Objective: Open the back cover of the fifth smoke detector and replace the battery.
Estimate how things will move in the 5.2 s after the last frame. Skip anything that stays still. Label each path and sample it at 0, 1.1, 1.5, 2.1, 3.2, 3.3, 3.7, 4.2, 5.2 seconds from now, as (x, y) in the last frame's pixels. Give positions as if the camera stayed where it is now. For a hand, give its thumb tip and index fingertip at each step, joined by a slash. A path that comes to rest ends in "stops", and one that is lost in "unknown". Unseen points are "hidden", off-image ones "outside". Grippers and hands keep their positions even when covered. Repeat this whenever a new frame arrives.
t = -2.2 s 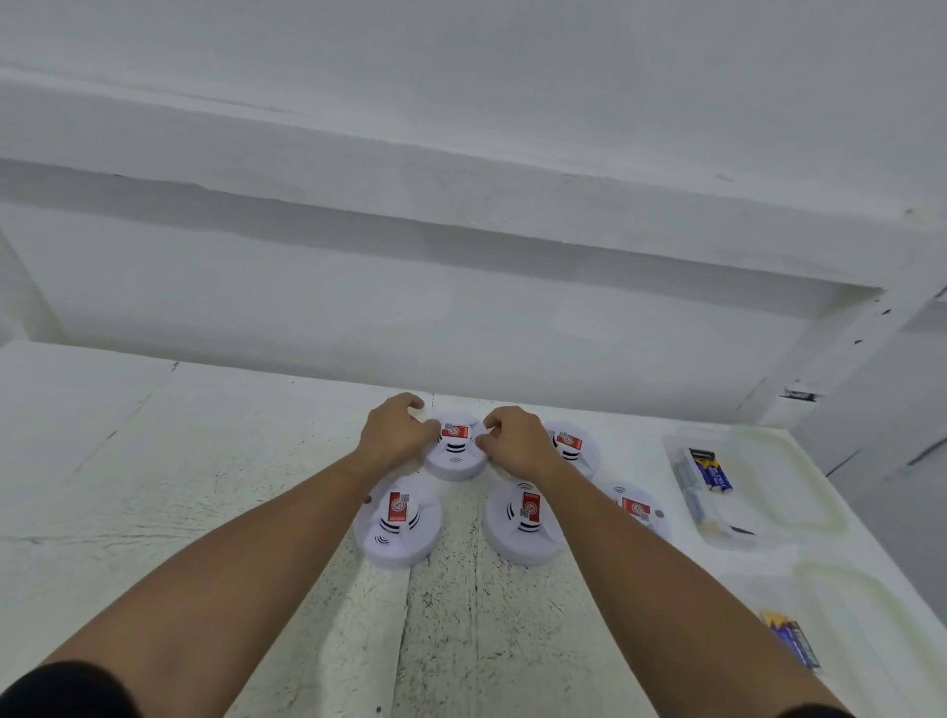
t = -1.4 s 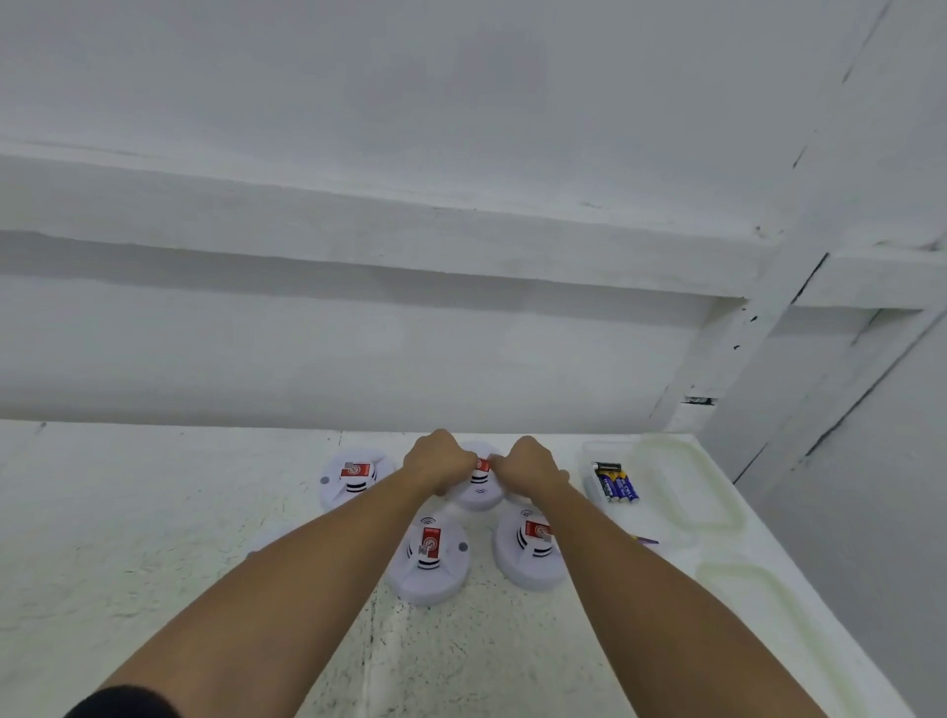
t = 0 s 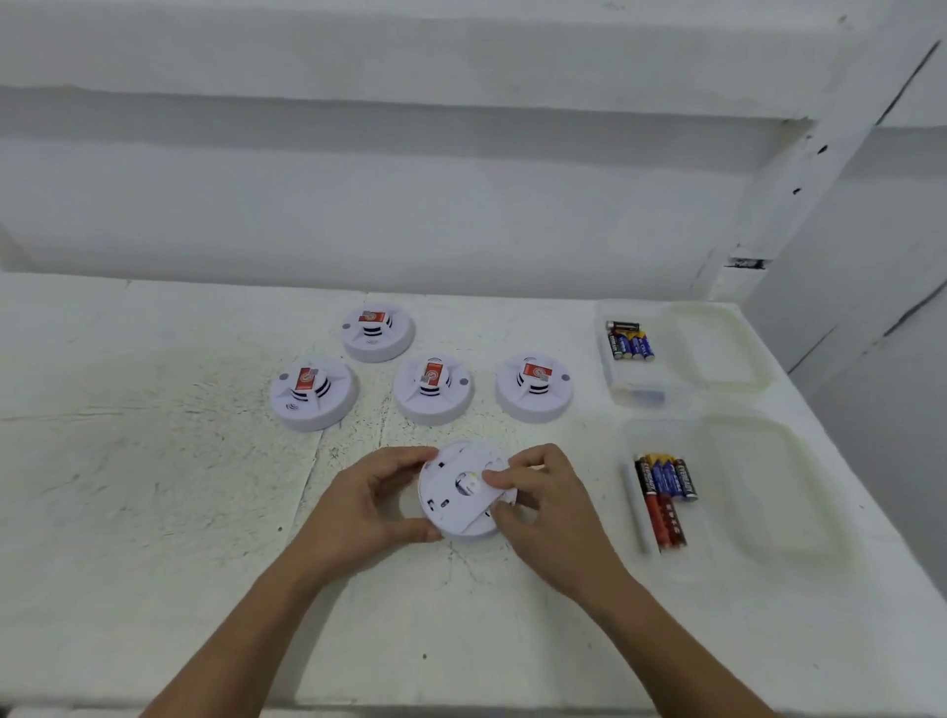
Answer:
round white smoke detector: (466, 487) (445, 497) (474, 502) (482, 504) (482, 508) (481, 509) (483, 510) (483, 501) (471, 503)
white back cover plate: (469, 486) (427, 488) (448, 497) (466, 500) (466, 495) (465, 496) (467, 498) (465, 494) (511, 458)
left hand: (445, 543)/(438, 455) (464, 556)/(465, 451) (485, 555)/(486, 451) (492, 562)/(503, 458) (493, 559)/(501, 468) (492, 559)/(500, 468) (492, 561)/(504, 475) (490, 562)/(497, 462) (483, 568)/(470, 447)
right hand: (497, 497)/(481, 474) (466, 510)/(454, 490) (468, 526)/(465, 449) (500, 552)/(467, 453) (504, 550)/(453, 464) (504, 550)/(453, 464) (509, 551)/(449, 467) (474, 527)/(473, 468) (512, 465)/(555, 433)

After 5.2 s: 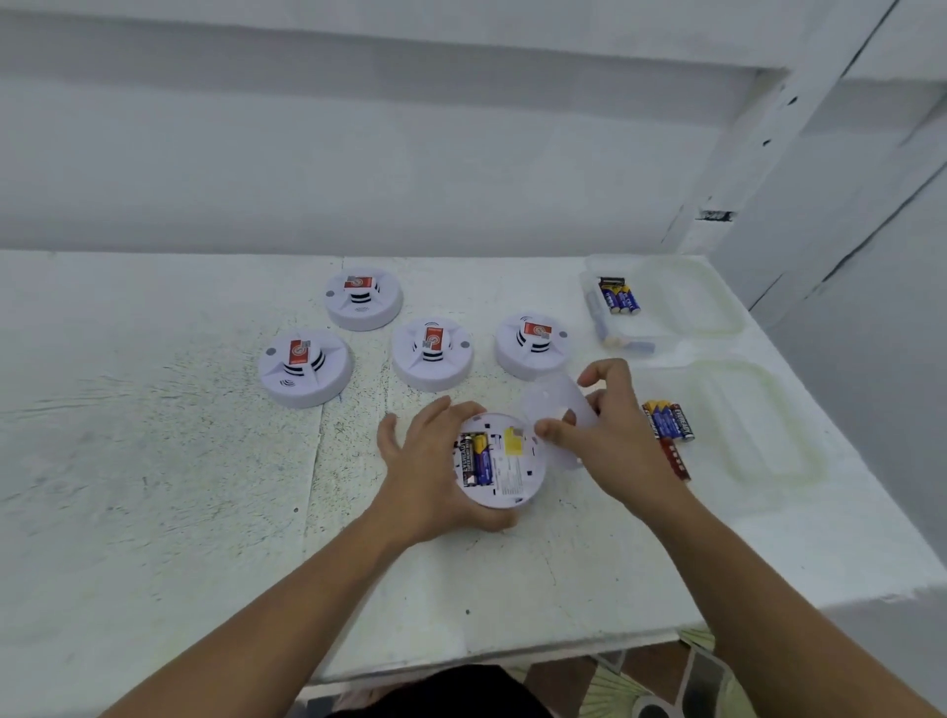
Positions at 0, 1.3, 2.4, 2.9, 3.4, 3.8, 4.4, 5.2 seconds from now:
round white smoke detector: (497, 460) (477, 461) (471, 461) hidden hidden hidden hidden (482, 462)
white back cover plate: (556, 410) (545, 428) stops
blue and yellow battery: (482, 457) (474, 461) (467, 463) (537, 410) (704, 416) (691, 449) (689, 464) (682, 462)
left hand: (520, 519)/(486, 407) (500, 510)/(475, 409) (499, 503)/(469, 410) unknown
right hand: (535, 420)/(576, 385) (479, 434)/(471, 435) (462, 446)/(480, 442) (542, 398)/(533, 389) (699, 416)/(708, 398) (707, 452)/(701, 451) (713, 454)/(694, 459) (488, 460)/(474, 456)

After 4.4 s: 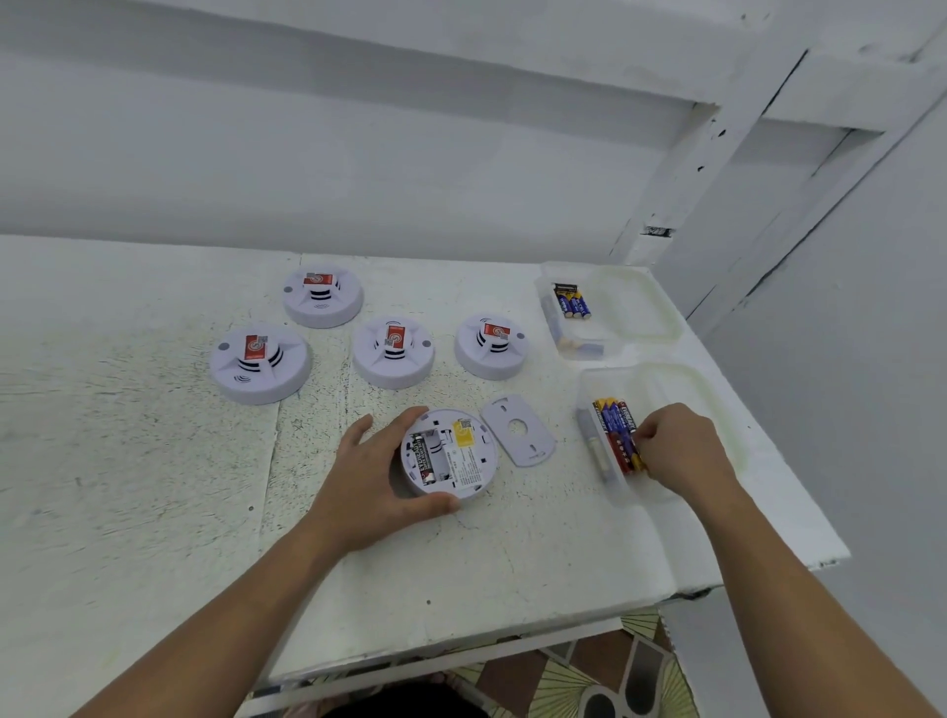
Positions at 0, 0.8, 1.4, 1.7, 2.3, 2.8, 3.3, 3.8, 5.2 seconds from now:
round white smoke detector: hidden (444, 456) (438, 454) (435, 455) (439, 453) (447, 455) (448, 455) (449, 455) (469, 414)
black battery: (423, 459) (423, 459) (426, 464) (427, 464) (431, 464) (529, 399) (637, 428) hidden (643, 449)
right hand: (654, 447)/(638, 452) (450, 454)/(436, 451) (440, 462)/(455, 471) (448, 474)/(453, 472) (431, 473)/(438, 472) (532, 406)/(527, 375) (665, 436)/(652, 434) (659, 439)/(650, 445) (580, 287)/(553, 272)

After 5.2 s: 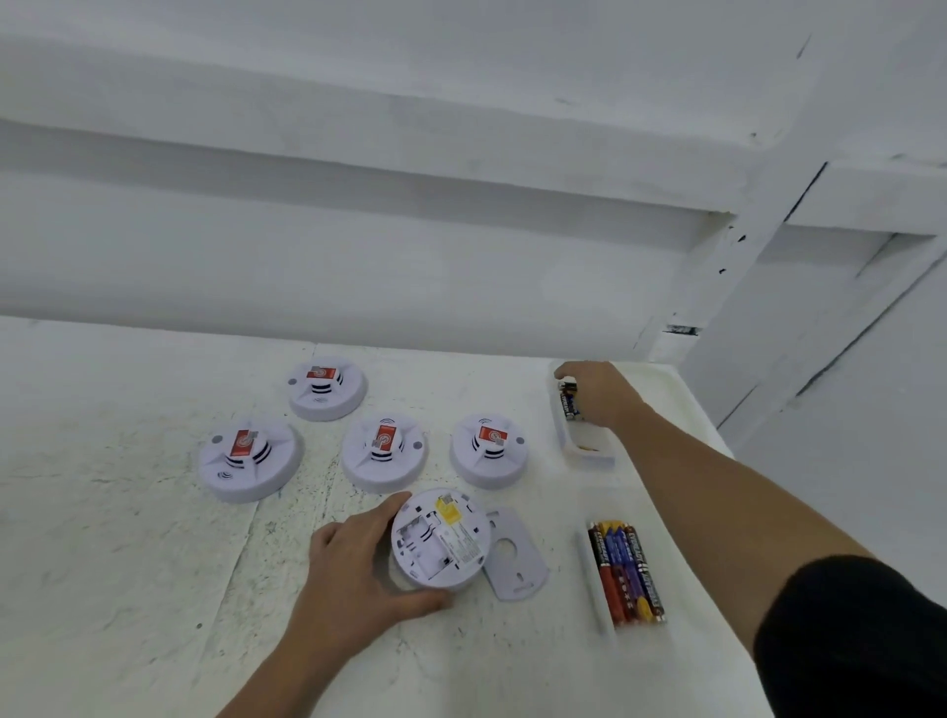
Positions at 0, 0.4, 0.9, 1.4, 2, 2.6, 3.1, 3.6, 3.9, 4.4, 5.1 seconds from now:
black battery: (568, 385) (582, 373) (523, 415) (432, 545) (421, 553) stops
blue and yellow battery: hidden hidden hidden (587, 411) (587, 411) (587, 411) (587, 411) (587, 411) (587, 411) (585, 399) (582, 381)
left hand: (458, 608)/(424, 501) (463, 608)/(421, 497) (466, 610)/(421, 496) (455, 604)/(429, 498) (442, 606)/(413, 490) (444, 603)/(413, 494) (441, 593)/(410, 489) (441, 587)/(412, 495) (445, 600)/(419, 492) (453, 598)/(426, 488) (456, 598)/(423, 487)
right hand: (588, 390)/(561, 372) (583, 382)/(572, 372) (528, 408)/(530, 395) (428, 556)/(433, 546) (427, 568)/(417, 552) (427, 562)/(417, 540) (442, 569)/(419, 550) (447, 557)/(421, 556) (456, 490)/(432, 510) (596, 434)/(583, 427) (587, 377)/(584, 365)

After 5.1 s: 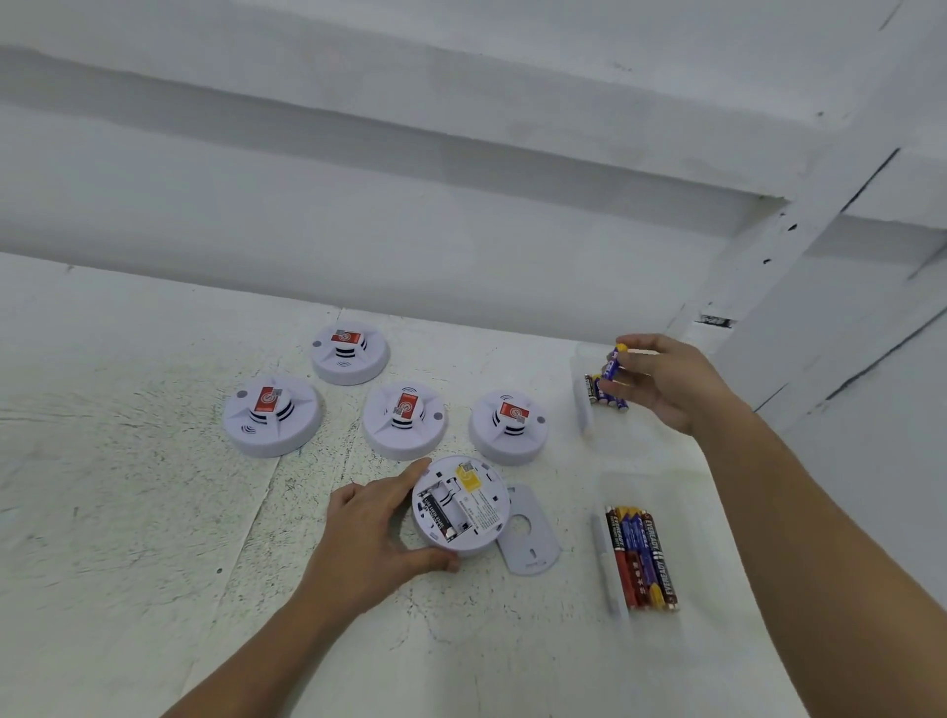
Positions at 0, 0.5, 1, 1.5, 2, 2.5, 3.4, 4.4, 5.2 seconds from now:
round white smoke detector: (460, 505) (459, 510) (451, 516) (453, 515) (451, 513) (449, 510) (445, 524) (432, 538) (430, 542)
white back cover plate: (524, 530) (524, 530) (524, 530) (524, 530) (524, 530) (518, 527) (506, 522) (513, 517) (444, 514)
blue and yellow battery: (613, 364) (493, 460) (447, 509) (446, 516) (446, 521) (445, 516) (426, 533) stops
left hand: (472, 568)/(444, 457) (466, 573)/(438, 458) (475, 584)/(440, 455) (477, 565)/(432, 459) (474, 562)/(428, 463) (473, 561)/(426, 458) (453, 586)/(434, 470) (434, 612)/(437, 486) (433, 605)/(437, 487)
right hand: (617, 360)/(615, 348) (487, 457)/(495, 441) (441, 502)/(447, 489) (430, 517)/(439, 495) (431, 492)/(443, 496) (435, 493)/(451, 462) (518, 506)/(510, 493) (508, 539)/(528, 529) (446, 528)/(464, 517)

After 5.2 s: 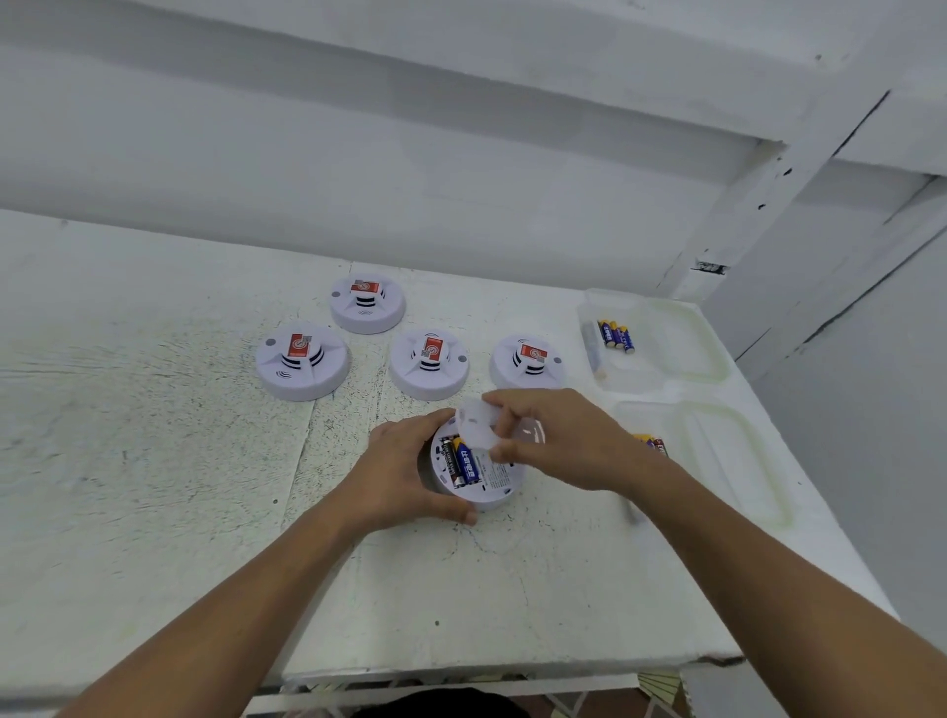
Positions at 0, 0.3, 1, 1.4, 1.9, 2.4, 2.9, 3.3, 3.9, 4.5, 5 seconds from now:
round white smoke detector: (473, 465) (472, 461) (468, 456) (467, 458) (468, 459) (477, 464) (492, 463) stops
white back cover plate: (496, 431) (479, 453) (471, 453) (469, 454) (471, 453) (480, 461) (492, 462) stops
left hand: (481, 517)/(474, 417) (483, 526)/(477, 417) (485, 522)/(474, 412) (487, 517)/(477, 418) (488, 513)/(472, 415) (494, 511)/(478, 428) (509, 514)/(489, 425) stops
right hand: (492, 448)/(506, 439) (488, 475)/(488, 460) (487, 478)/(448, 442) (466, 481)/(439, 454) (468, 487)/(444, 458) (487, 489)/(460, 446) (495, 489)/(478, 433) (496, 493)/(487, 435) (493, 499)/(492, 436) (487, 496)/(495, 438) (483, 494)/(495, 440)

